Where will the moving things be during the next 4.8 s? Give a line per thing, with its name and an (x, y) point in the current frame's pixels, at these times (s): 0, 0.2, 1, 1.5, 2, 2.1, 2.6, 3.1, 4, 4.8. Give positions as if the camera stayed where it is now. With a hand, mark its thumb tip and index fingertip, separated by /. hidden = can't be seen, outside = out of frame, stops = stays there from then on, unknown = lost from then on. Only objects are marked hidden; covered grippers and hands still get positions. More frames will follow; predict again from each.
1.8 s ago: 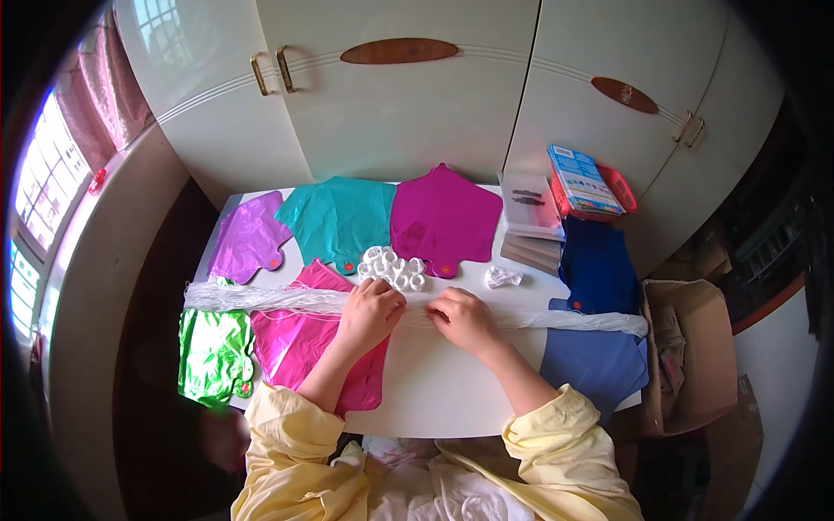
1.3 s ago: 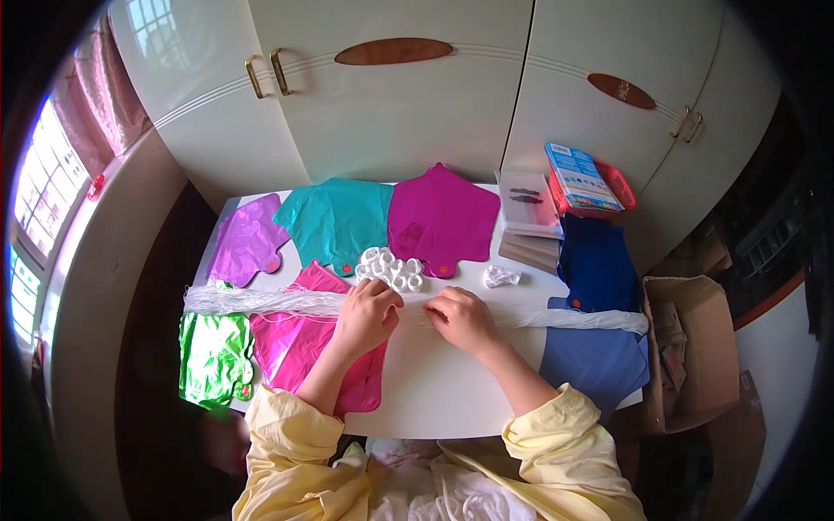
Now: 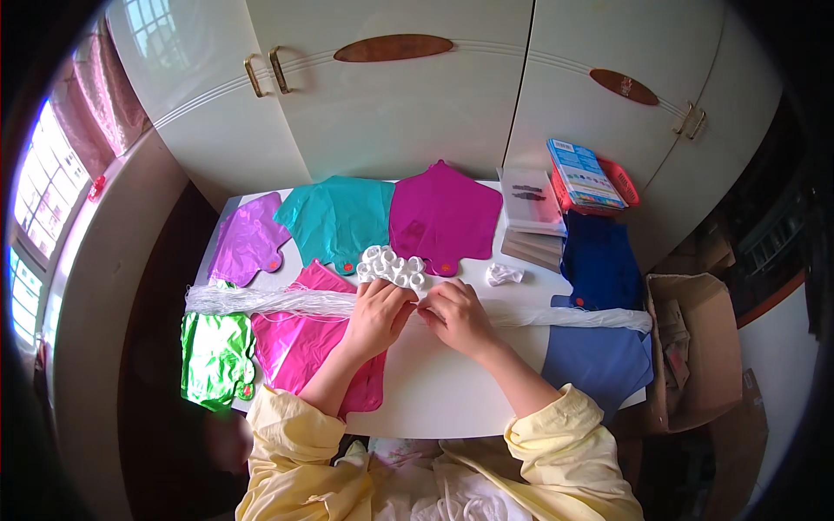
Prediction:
white ribbon string: (416, 303) (421, 298) (420, 300) (408, 301) (390, 290) (386, 289) (401, 291) (413, 296) (382, 284) (385, 290)
left hand: (412, 307)/(412, 300) (407, 308)/(405, 298) (423, 314)/(422, 298) (388, 289)/(400, 293) (337, 270)/(347, 240) (324, 266)/(329, 234) (366, 285)/(372, 296) (399, 294)/(393, 305) (339, 297)/(376, 261) (321, 272)/(331, 266)
right hand: (426, 311)/(430, 305) (433, 299)/(436, 295) (426, 304)/(427, 300) (423, 316)/(415, 295) (427, 303)/(426, 299) (429, 300)/(430, 298) (436, 292)/(441, 291) (430, 299)/(432, 298) (401, 346)/(391, 301) (429, 297)/(435, 301)

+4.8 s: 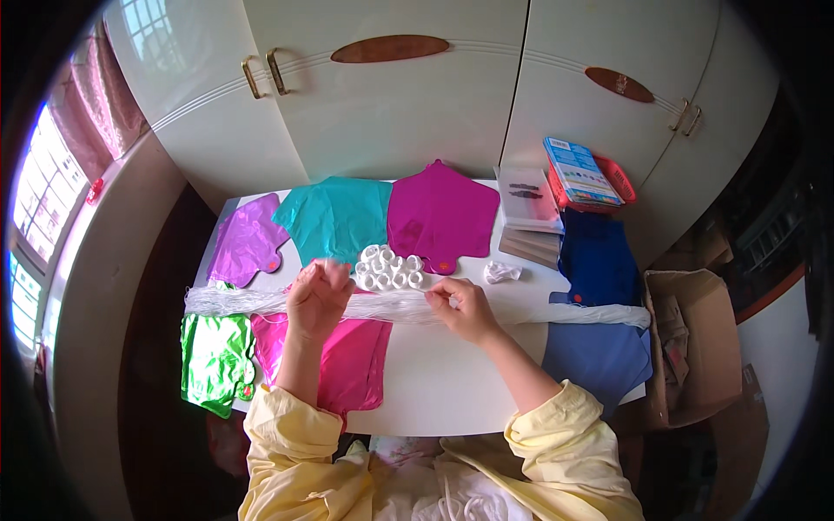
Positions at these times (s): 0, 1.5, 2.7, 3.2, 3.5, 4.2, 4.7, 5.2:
white ribbon string: (384, 288) (400, 289) (382, 268) (392, 266) (388, 289) (411, 306) (398, 303) (394, 265)
left hand: (321, 270)/(331, 265) (372, 280)/(358, 300) (359, 269)/(374, 253) (384, 285)/(387, 258) (379, 284)/(393, 285) (405, 313)/(412, 312) (391, 299)/(403, 299) (390, 292)/(401, 268)
right hand: (429, 295)/(435, 299) (434, 291)/(440, 293) (419, 305)/(424, 305) (418, 312)/(422, 312) (423, 302)/(426, 301) (422, 305)/(426, 308) stops

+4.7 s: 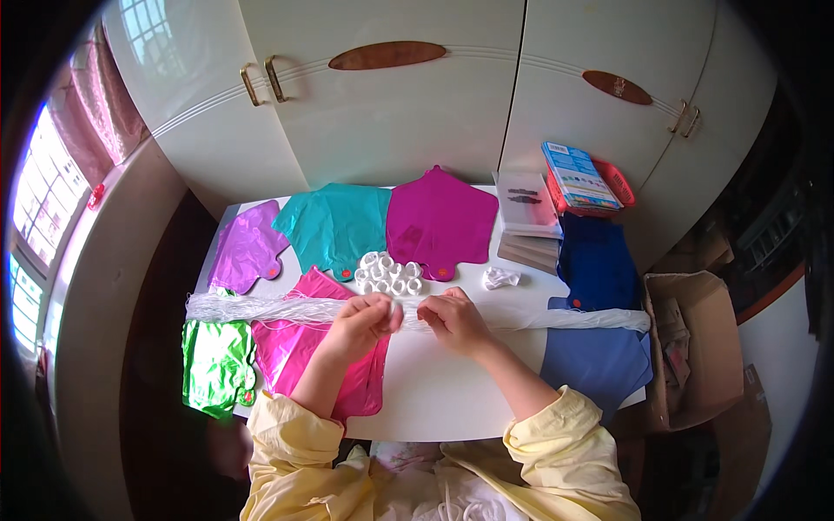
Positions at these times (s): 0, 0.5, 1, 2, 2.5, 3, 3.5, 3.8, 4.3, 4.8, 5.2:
white ribbon string: (396, 310) (391, 272) (414, 313) (400, 296) (413, 317) (408, 303) (416, 307) (409, 303) (418, 323) (412, 322) (409, 314)
left hand: (388, 306)/(401, 307) (387, 299)/(398, 275) (407, 312)/(412, 315) (392, 303)/(410, 303) (403, 315)/(413, 317) (397, 312)/(412, 300) (408, 320)/(418, 313) (407, 312)/(413, 309) (416, 334)/(423, 328) (414, 334)/(404, 316) (408, 320)/(401, 306)
right hand: (420, 314)/(425, 318) (418, 315)/(421, 316) (423, 313)/(426, 313) (418, 320)/(419, 318) (421, 312)/(422, 311) (416, 317)/(417, 314) (428, 305)/(428, 301) (423, 314)/(422, 302) (417, 326)/(423, 317) (416, 325)/(418, 319) (417, 314)/(421, 310)

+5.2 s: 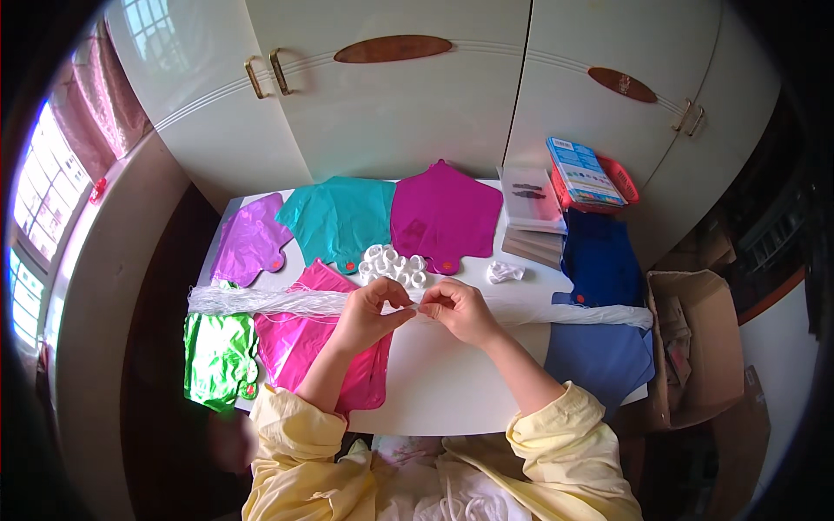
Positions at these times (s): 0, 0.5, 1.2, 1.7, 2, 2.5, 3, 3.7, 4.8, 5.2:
white ribbon string: (413, 307) (374, 267) hidden hidden hidden hidden hidden hidden hidden hidden
white ribbon string: hidden hidden hidden hidden hidden hidden hidden (422, 295) (356, 281) (389, 264)
left hand: (412, 312)/(405, 298) (368, 270)/(371, 265) (373, 274)/(379, 266) (375, 272)/(380, 262) (372, 272)/(372, 267) (431, 325)/(437, 312) (449, 337)/(454, 326) (422, 301)/(419, 297) (338, 259)/(341, 262) (369, 284)/(376, 280)
right hand: (421, 307)/(426, 303) (423, 275)/(410, 265) (414, 274)/(402, 255) (406, 270)/(397, 256) (502, 404)/(478, 400) outside outside (468, 351)/(469, 346) (370, 295)/(360, 285) (418, 237)/(416, 260)

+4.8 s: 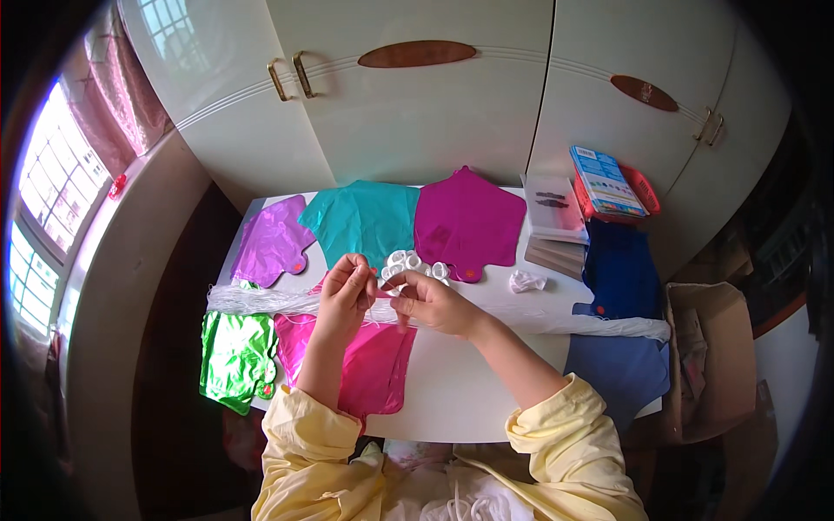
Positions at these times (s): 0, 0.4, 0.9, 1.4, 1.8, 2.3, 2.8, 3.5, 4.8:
white ribbon string: (379, 287) (413, 270) (389, 290) (408, 304) (396, 297) (372, 289) (403, 274) (373, 271) (355, 244)
left hand: (361, 264)/(364, 267) (391, 290)/(399, 286) (374, 291)/(383, 296) (400, 306)/(405, 299) (386, 289)/(392, 290) (313, 264)/(319, 252) (373, 274)/(362, 292) (354, 279)/(369, 270) (351, 268)/(363, 239)
right hand: (392, 301)/(383, 290) (442, 245)/(439, 267) (417, 318)/(402, 274) (394, 328)/(382, 290) (397, 316)/(383, 307) (414, 295)/(418, 312) (438, 272)/(440, 278) (410, 294)/(412, 296) (421, 292)/(421, 295)

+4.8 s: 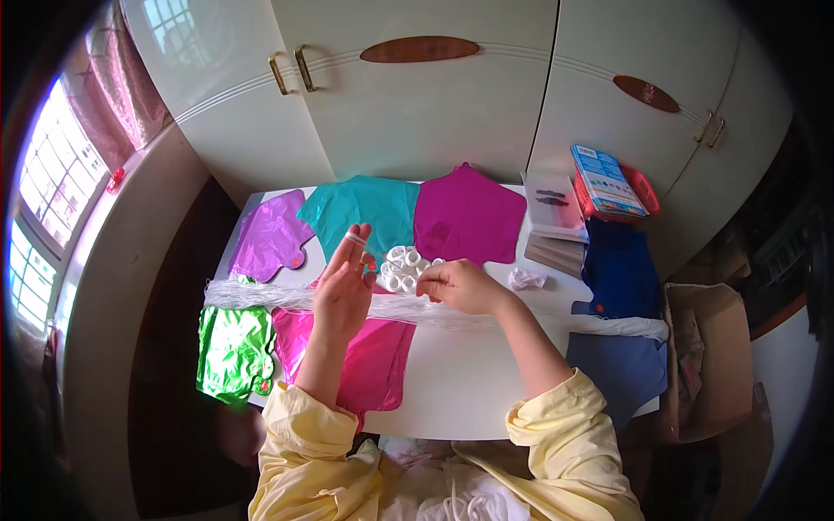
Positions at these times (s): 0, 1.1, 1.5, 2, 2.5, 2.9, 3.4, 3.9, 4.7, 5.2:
white ribbon string: (356, 238) (400, 286) (400, 281) (395, 291) (376, 253) (368, 253) (357, 236) (383, 244) (407, 286) (384, 248)
left hand: (352, 262)/(364, 233) (394, 284)/(396, 291) (395, 278)/(396, 271) (383, 283)/(394, 289) (366, 269)/(384, 267) (344, 270)/(370, 252) (359, 263)/(358, 229) (384, 272)/(396, 261) (396, 297)/(407, 292) (374, 266)/(391, 256)
right hand: (421, 287)/(421, 290) (419, 285)/(416, 284) (418, 286)/(417, 289) (419, 281)/(418, 282) (412, 289)/(414, 285) (413, 282)/(415, 292) (414, 301)/(421, 308) (408, 294)/(409, 297) (417, 275)/(415, 282) (411, 290)/(416, 295)

